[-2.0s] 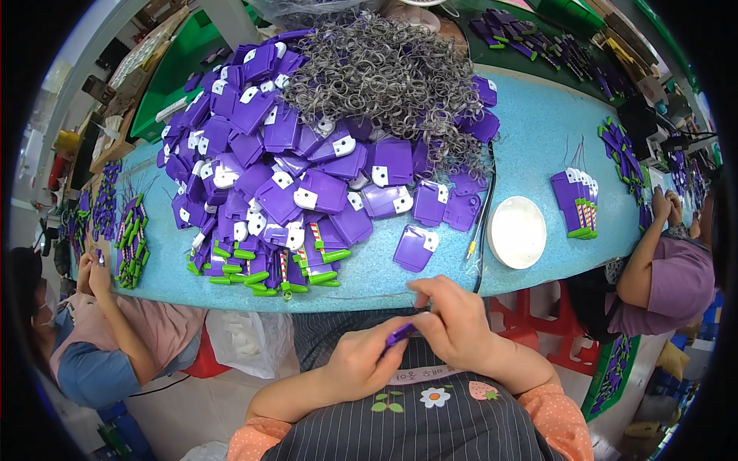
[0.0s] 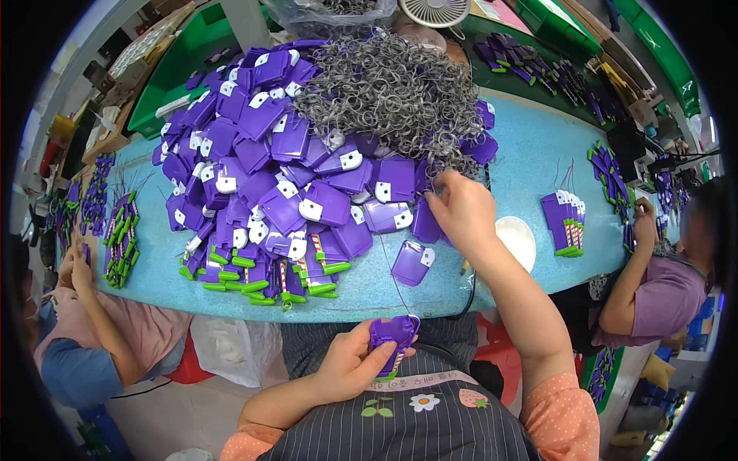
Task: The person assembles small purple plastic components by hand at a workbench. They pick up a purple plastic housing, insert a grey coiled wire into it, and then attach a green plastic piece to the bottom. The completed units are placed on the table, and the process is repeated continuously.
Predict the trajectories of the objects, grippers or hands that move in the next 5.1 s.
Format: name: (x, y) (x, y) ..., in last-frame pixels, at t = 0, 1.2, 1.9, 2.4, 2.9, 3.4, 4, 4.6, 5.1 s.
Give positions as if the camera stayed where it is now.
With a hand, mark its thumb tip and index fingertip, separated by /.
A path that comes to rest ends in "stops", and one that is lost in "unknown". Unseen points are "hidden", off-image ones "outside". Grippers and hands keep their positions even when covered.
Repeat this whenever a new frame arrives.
purple toy leg with green foot: (389, 358) (417, 350) (409, 386) (386, 379) (401, 383) (405, 373) (420, 362) (418, 332) (553, 248)
purple housing base half: (393, 331) (419, 309) (418, 362) (385, 338) (404, 347) (411, 336) (411, 344) (392, 319) (551, 218)
purple housing cover with white corner: (412, 263) (412, 263) (412, 263) (405, 275) (408, 345) (412, 335) (415, 349) (393, 317) (552, 216)
grey coiled wire spring: (436, 184) (441, 310) (430, 363) (395, 328) hidden hidden hidden hidden hidden
left hand: (392, 347)/(405, 330) (416, 332)/(427, 304) (405, 378)/(422, 359) (386, 363)/(392, 329) (405, 373)/(414, 337) (406, 351)/(412, 335) (414, 355)/(419, 338) (402, 330)/(400, 316) (361, 250)/(343, 204)
right hand: (433, 195)/(442, 188) (459, 313)/(457, 310) (445, 332)/(444, 326) (414, 282)/(426, 258) (419, 344)/(411, 323) (427, 327)/(429, 306) (424, 356)/(432, 339) (416, 348)/(422, 338) (544, 244)/(551, 232)

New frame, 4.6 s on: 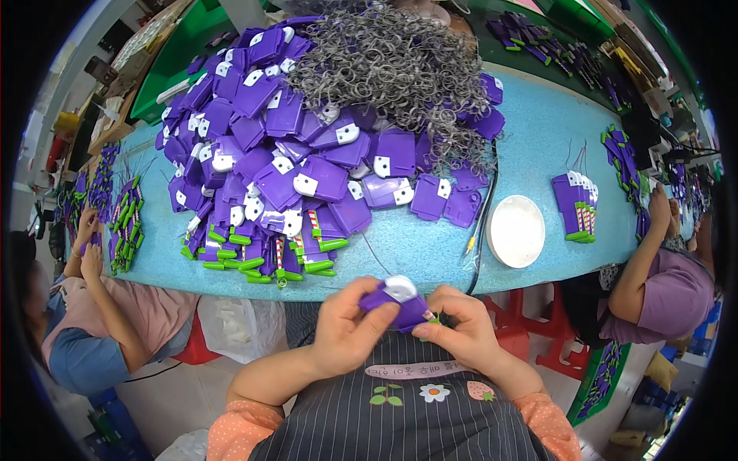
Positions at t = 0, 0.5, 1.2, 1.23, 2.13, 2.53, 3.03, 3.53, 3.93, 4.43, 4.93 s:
purple toy leg with green foot: (415, 315) (560, 232) (566, 209) stops
purple housing base half: (390, 300) (561, 200) hidden hidden hidden hidden hidden hidden hidden hidden hidden
purple housing cover with white corner: (390, 297) (562, 197) (560, 185) stops
purple housing cover with white corner: (322, 180) (323, 178) (410, 308) (410, 309) (402, 250) stops
purple housing base half: hidden hidden (405, 308) (398, 309) (352, 275) (371, 289) (370, 289) (377, 303) (394, 321) (382, 297) (370, 287)
purple toy leg with green foot: (326, 227) (326, 227) (326, 227) (326, 227) (410, 279) (371, 330) (371, 325) (379, 337) (388, 328) (374, 312) (384, 322)
left hand: (398, 312)/(398, 297) (358, 226)/(338, 179) (399, 339)/(393, 276) (395, 339)/(388, 276) (341, 280)/(352, 253) (366, 295)/(384, 281) (373, 297)/(386, 285) (379, 318)/(387, 293) (394, 330)/(400, 307) (384, 311)/(376, 286) (371, 306)/(374, 275)
right hand: (414, 331)/(421, 321) (553, 227)/(561, 215) (408, 345)/(403, 267) (405, 343)/(398, 272) (441, 301)/(439, 287) (443, 290)/(423, 277) (404, 275)/(399, 250) (409, 293)/(407, 281) (399, 298)/(407, 292) (398, 298)/(390, 279) (387, 285)/(386, 277)

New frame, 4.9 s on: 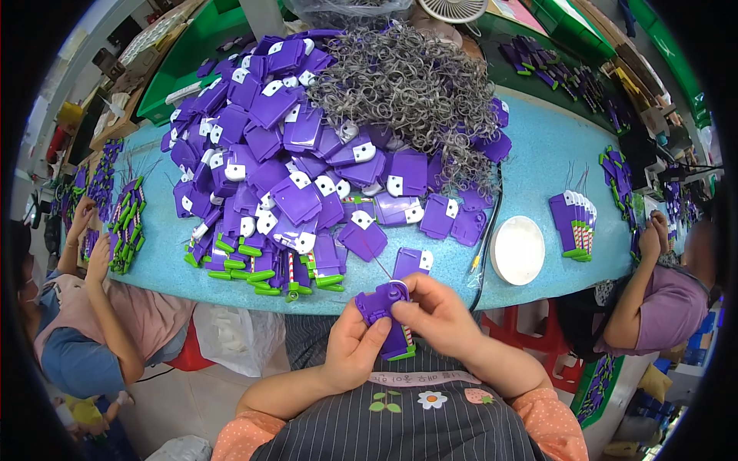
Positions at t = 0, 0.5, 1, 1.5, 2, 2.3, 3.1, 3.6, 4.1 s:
purple housing cover with white corner: (412, 265) (412, 265) (412, 265) (412, 265) (412, 265) (412, 265) (424, 331) (406, 334) (413, 341)
purple housing base half: (382, 302) (358, 299) (401, 282) (413, 307) (428, 309) (427, 324) (392, 334) (402, 337) (409, 333)
purple toy leg with green foot: (395, 337) (379, 332) (415, 320) (421, 341) (428, 346) (418, 350) (392, 374) (397, 372) (412, 365)
grey coiled wire spring: hidden (442, 225) (469, 284) (520, 272) (451, 305) (444, 317) (404, 322) hidden hidden
left hand: (382, 320)/(385, 290) (364, 316)/(367, 288) (406, 301)/(412, 273) (412, 323)/(422, 301) (425, 331)/(438, 300) (419, 340)/(433, 317) (393, 362)/(403, 327) (407, 355)/(415, 328) (403, 353)/(406, 338)
right hand: (400, 301)/(397, 292) (447, 235)/(448, 231) (453, 314)/(464, 296) (529, 278)/(532, 280) (465, 314)/(464, 309) (455, 318)/(460, 310) (435, 330)/(431, 313) (416, 333)/(410, 304) (421, 346)/(436, 335)

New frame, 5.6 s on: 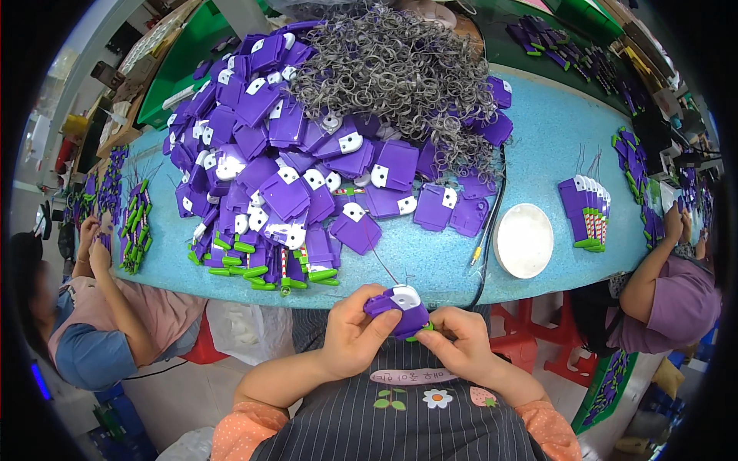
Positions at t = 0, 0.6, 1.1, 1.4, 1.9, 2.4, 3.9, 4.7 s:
purple housing cover with white corner: (393, 304) (431, 328) (588, 195) hidden hidden hidden hidden hidden
purple housing base half: (393, 307) (429, 323) (587, 197) hidden hidden hidden hidden hidden
purple toy leg with green foot: (413, 324) (429, 334) (594, 222) (591, 214) hidden hidden hidden hidden
purple housing cover with white corner: (355, 228) (355, 228) (359, 228) (389, 251) (394, 308) (408, 260) stops
purple housing base half: hidden hidden hidden hidden (390, 306) (282, 290) (380, 299) (396, 309)
purple toy leg with green foot: (319, 251) (319, 251) (319, 251) (319, 251) (319, 251) (316, 263) (382, 338) (392, 344)
left hand: (393, 314)/(397, 300) (426, 334)/(423, 312) (360, 258)/(348, 216) (379, 280)/(380, 236) (385, 328)/(379, 284) (266, 288)/(277, 281) (379, 314)/(394, 292) (395, 326)/(407, 307)
right hand: (419, 337)/(423, 331) (427, 329)/(422, 311) (592, 205)/(598, 198) (577, 206)/(596, 195) (392, 332)/(401, 277) (333, 289)/(327, 251) (417, 303)/(417, 289) (429, 301)/(429, 298)

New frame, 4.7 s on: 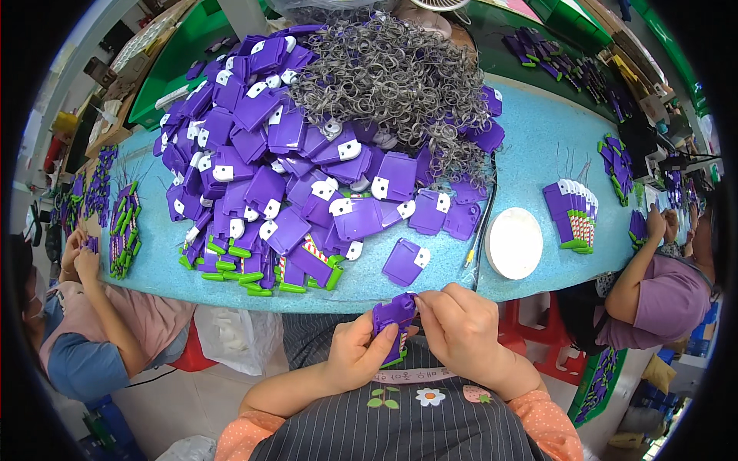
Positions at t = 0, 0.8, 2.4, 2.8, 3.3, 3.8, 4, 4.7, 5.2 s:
purple housing base half: (393, 312) (388, 314) (392, 294) (383, 297) (359, 280) (371, 224) (372, 223) (404, 221) (371, 281)
purple toy leg with green foot: (393, 346) (389, 351) (406, 331) (390, 336) (376, 322) (394, 284) (402, 281) (397, 235) (388, 324)
grey coiled wire spring: hidden hidden hidden (486, 180) (430, 238) (434, 244) (433, 242) (438, 235) (542, 240)
left hand: (393, 329)/(403, 310) (387, 327)/(396, 304) (393, 316)/(398, 292) (385, 313)/(389, 286) (368, 295)/(368, 268) (384, 244)/(395, 226) (392, 246)/(399, 227) (403, 243)/(405, 217) (375, 299)/(383, 272)
right hand: (427, 303)/(427, 300) (419, 269)/(436, 247) (405, 307)/(405, 298) (498, 183)/(499, 175) (441, 246)/(444, 238) (447, 254)/(448, 248) (446, 256)/(447, 249) (449, 246)/(453, 237) (549, 248)/(551, 247)

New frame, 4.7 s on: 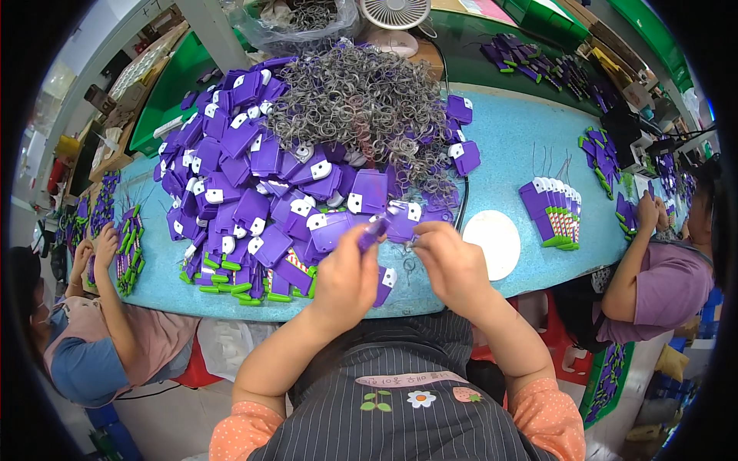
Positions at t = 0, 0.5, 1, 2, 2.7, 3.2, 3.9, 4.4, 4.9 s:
purple housing cover with white corner: (383, 286) (383, 286) (383, 286) (373, 282) (379, 334) (380, 328) (372, 328) (367, 309) (363, 314)
purple housing base half: (374, 232) (347, 288) (384, 300) (353, 335) (380, 338) (383, 332) (375, 324) (370, 312) (365, 317)
purple toy leg with green foot: (367, 244) (363, 329) (385, 340) (360, 370) (375, 374) (375, 368) (380, 339) (387, 330) (385, 332)
grey coiled wire spring: (409, 243) (516, 240) (487, 273) (362, 328) hidden hidden hidden hidden hidden
left hand: (375, 252)/(374, 227) (351, 305)/(359, 280) (383, 322)/(394, 294) (358, 358)/(373, 330) (381, 363)/(393, 326) (377, 339)/(387, 331) (375, 337)/(380, 322) (365, 317)/(367, 306) (367, 322)/(366, 312)
right hand: (421, 253)/(424, 243) (524, 247)/(526, 246) (493, 281)/(494, 280) (388, 301)/(398, 279) (392, 332)/(383, 314) (395, 331)/(398, 308) (385, 336)/(401, 327) (394, 343)/(402, 336) (389, 333)/(390, 328)

